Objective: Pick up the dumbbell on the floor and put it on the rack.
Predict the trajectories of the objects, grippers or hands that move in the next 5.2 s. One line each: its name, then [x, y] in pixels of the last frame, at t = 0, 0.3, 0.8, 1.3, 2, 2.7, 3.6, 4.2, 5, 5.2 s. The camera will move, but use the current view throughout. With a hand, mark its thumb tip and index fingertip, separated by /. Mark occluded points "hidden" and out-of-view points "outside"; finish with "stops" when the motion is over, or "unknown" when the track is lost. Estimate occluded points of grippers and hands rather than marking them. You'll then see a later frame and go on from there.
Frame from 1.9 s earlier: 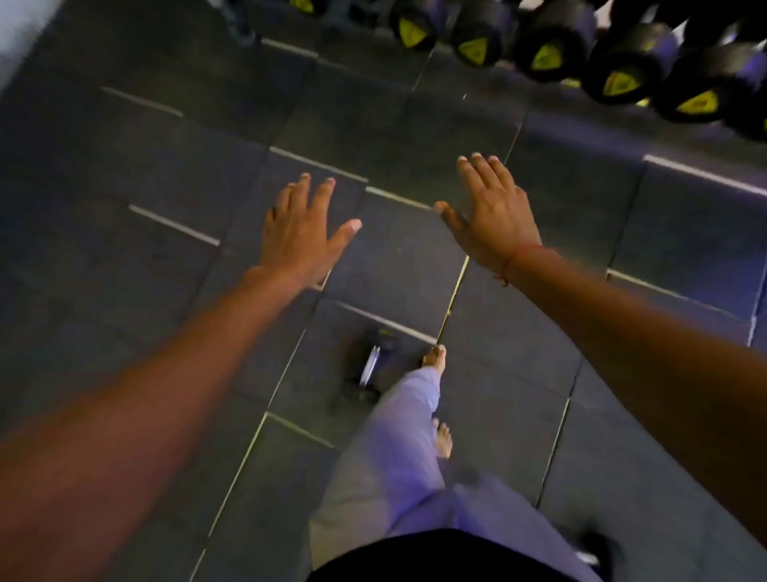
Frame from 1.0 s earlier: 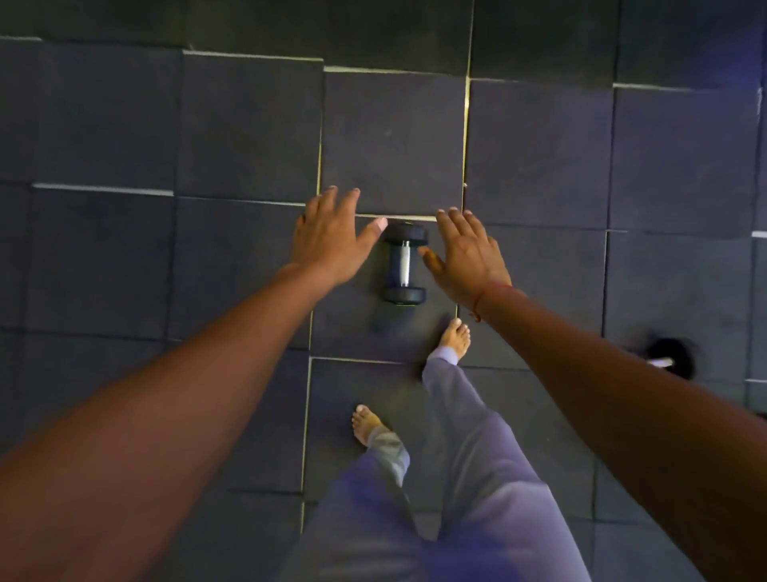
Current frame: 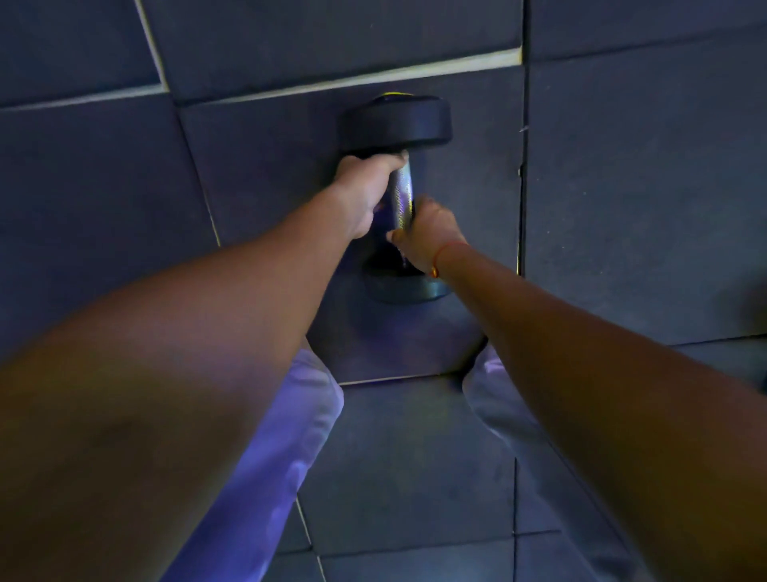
black 7.5 dumbbell with yellow label: [401, 198] [403, 205] [461, 179] hidden hidden hidden hidden hidden hidden hidden
left hand: [406, 161]/[390, 167] [416, 177]/[406, 166] [484, 256]/[479, 211] unknown
right hand: [389, 233]/[412, 213] [391, 243]/[406, 226] [439, 244]/[443, 209] [690, 393]/[674, 240] unknown

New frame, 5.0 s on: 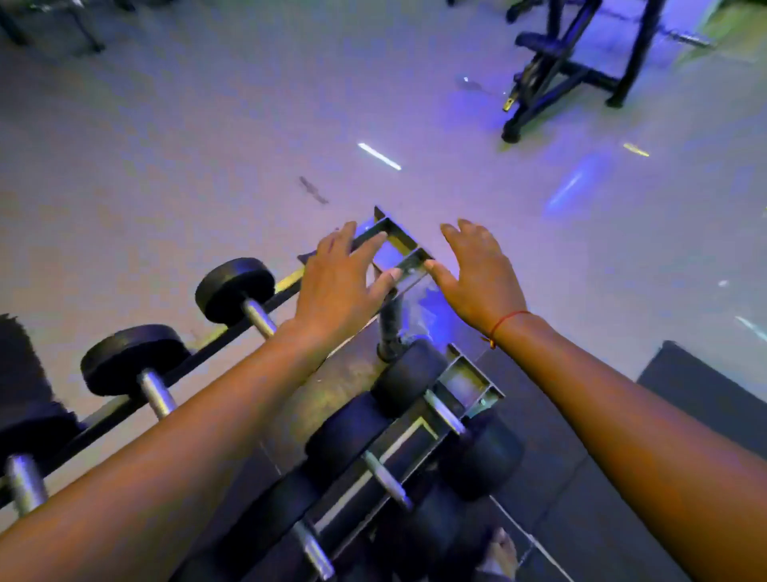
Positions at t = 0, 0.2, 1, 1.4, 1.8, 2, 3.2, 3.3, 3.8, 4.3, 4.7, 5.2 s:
left hand: [394, 270]/[381, 238] [595, 327]/[568, 266] outside unknown
right hand: [430, 261]/[445, 224] [652, 330]/[691, 285] unknown

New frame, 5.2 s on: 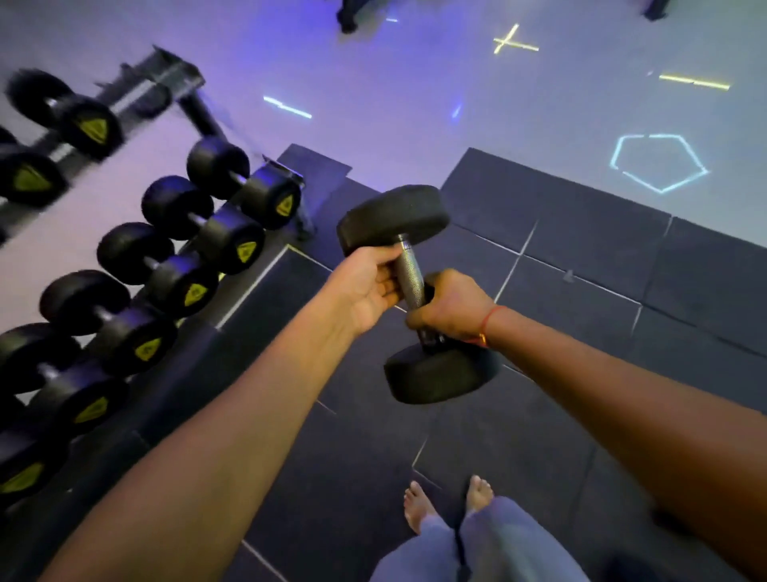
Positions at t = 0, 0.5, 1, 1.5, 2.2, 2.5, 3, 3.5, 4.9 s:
black 7.5 dumbbell with yellow label: [415, 294] [269, 162] [164, 106] [127, 76] [126, 73] [115, 62] [115, 62] [115, 62] hidden
left hand: [404, 251]/[412, 253] [241, 119]/[251, 126] [140, 83]/[144, 83] [102, 56]/[103, 54] [112, 58]/[119, 68] [74, 34]/[80, 50] outside outside outside
right hand: [408, 319]/[416, 307] [262, 161]/[271, 159] [155, 104]/[166, 99] [115, 71]/[125, 70] [120, 74]/[128, 78] [107, 40]/[114, 35] outside outside outside

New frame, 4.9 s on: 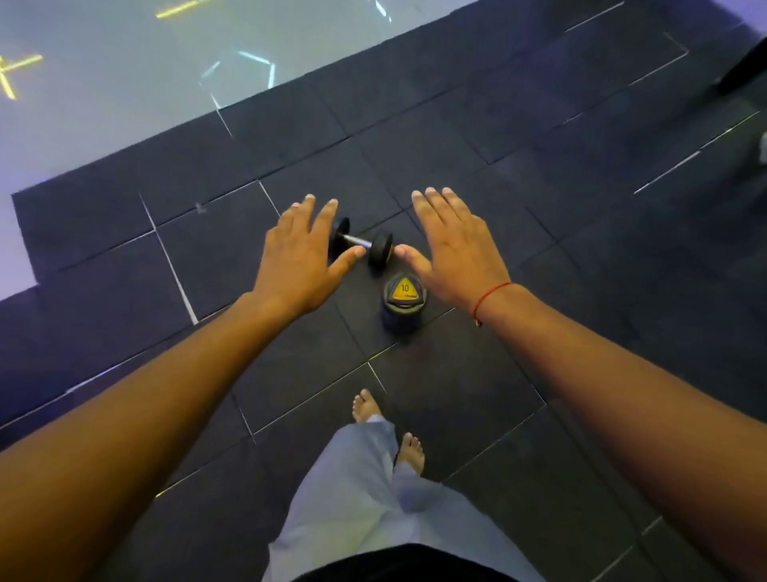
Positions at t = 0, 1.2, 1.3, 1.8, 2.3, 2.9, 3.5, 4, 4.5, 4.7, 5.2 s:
black 10 dumbbell with yellow label: [360, 244] [360, 244] [360, 244] [360, 244] [360, 244] [358, 242] [378, 241] [409, 236] [504, 218] [624, 297] outside
left hand: [358, 246]/[329, 197] [324, 154]/[302, 167] [328, 162]/[309, 178] [330, 168]/[321, 189] [344, 221]/[346, 235] [352, 232]/[350, 233] unknown
right hand: [402, 243]/[423, 190] [352, 160]/[351, 145] [354, 164]/[353, 152] [354, 173]/[355, 170] [364, 226]/[364, 224] [368, 250]/[363, 248] [401, 206]/[401, 207] unknown

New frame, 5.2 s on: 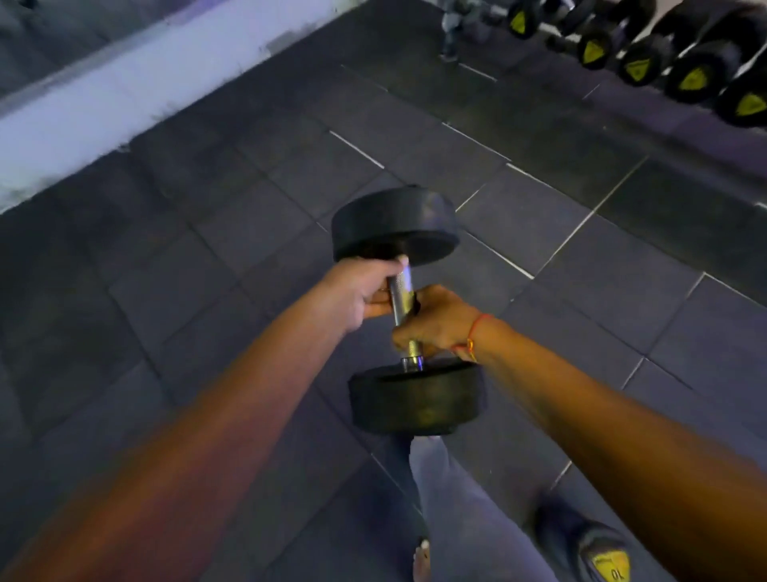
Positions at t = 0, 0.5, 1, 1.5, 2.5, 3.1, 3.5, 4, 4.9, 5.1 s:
black 10 dumbbell with yellow label: [406, 312] [359, 143] [369, 38] outside outside [464, 32] [468, 35] [467, 39] [475, 36] [475, 36]
left hand: [410, 264]/[405, 273] [353, 86]/[351, 97] outside outside outside outside outside outside outside outside
right hand: [398, 344]/[401, 336] [343, 129]/[348, 132] [352, 6]/[360, 14] outside outside outside outside outside outside outside

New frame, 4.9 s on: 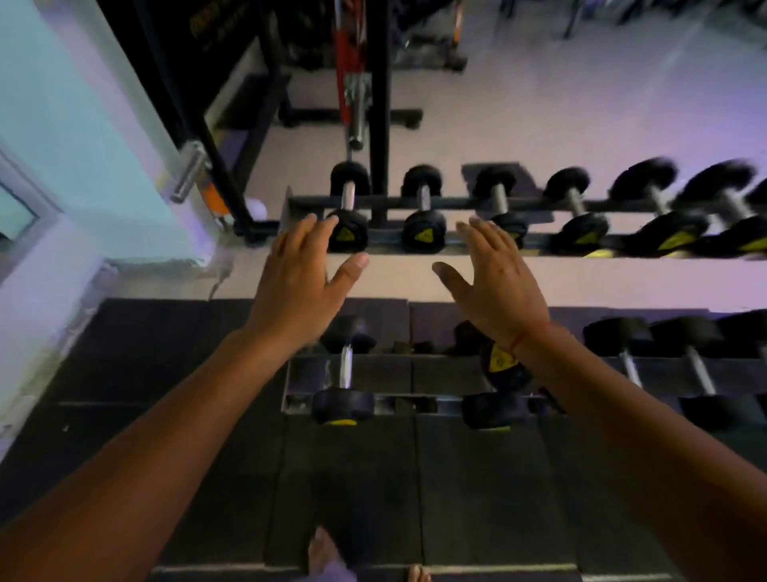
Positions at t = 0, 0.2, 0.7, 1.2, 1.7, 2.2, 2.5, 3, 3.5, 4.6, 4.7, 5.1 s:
left hand: [361, 253]/[334, 214] [468, 167]/[405, 62] unknown
right hand: [439, 263]/[462, 222] [600, 202]/[656, 117] unknown

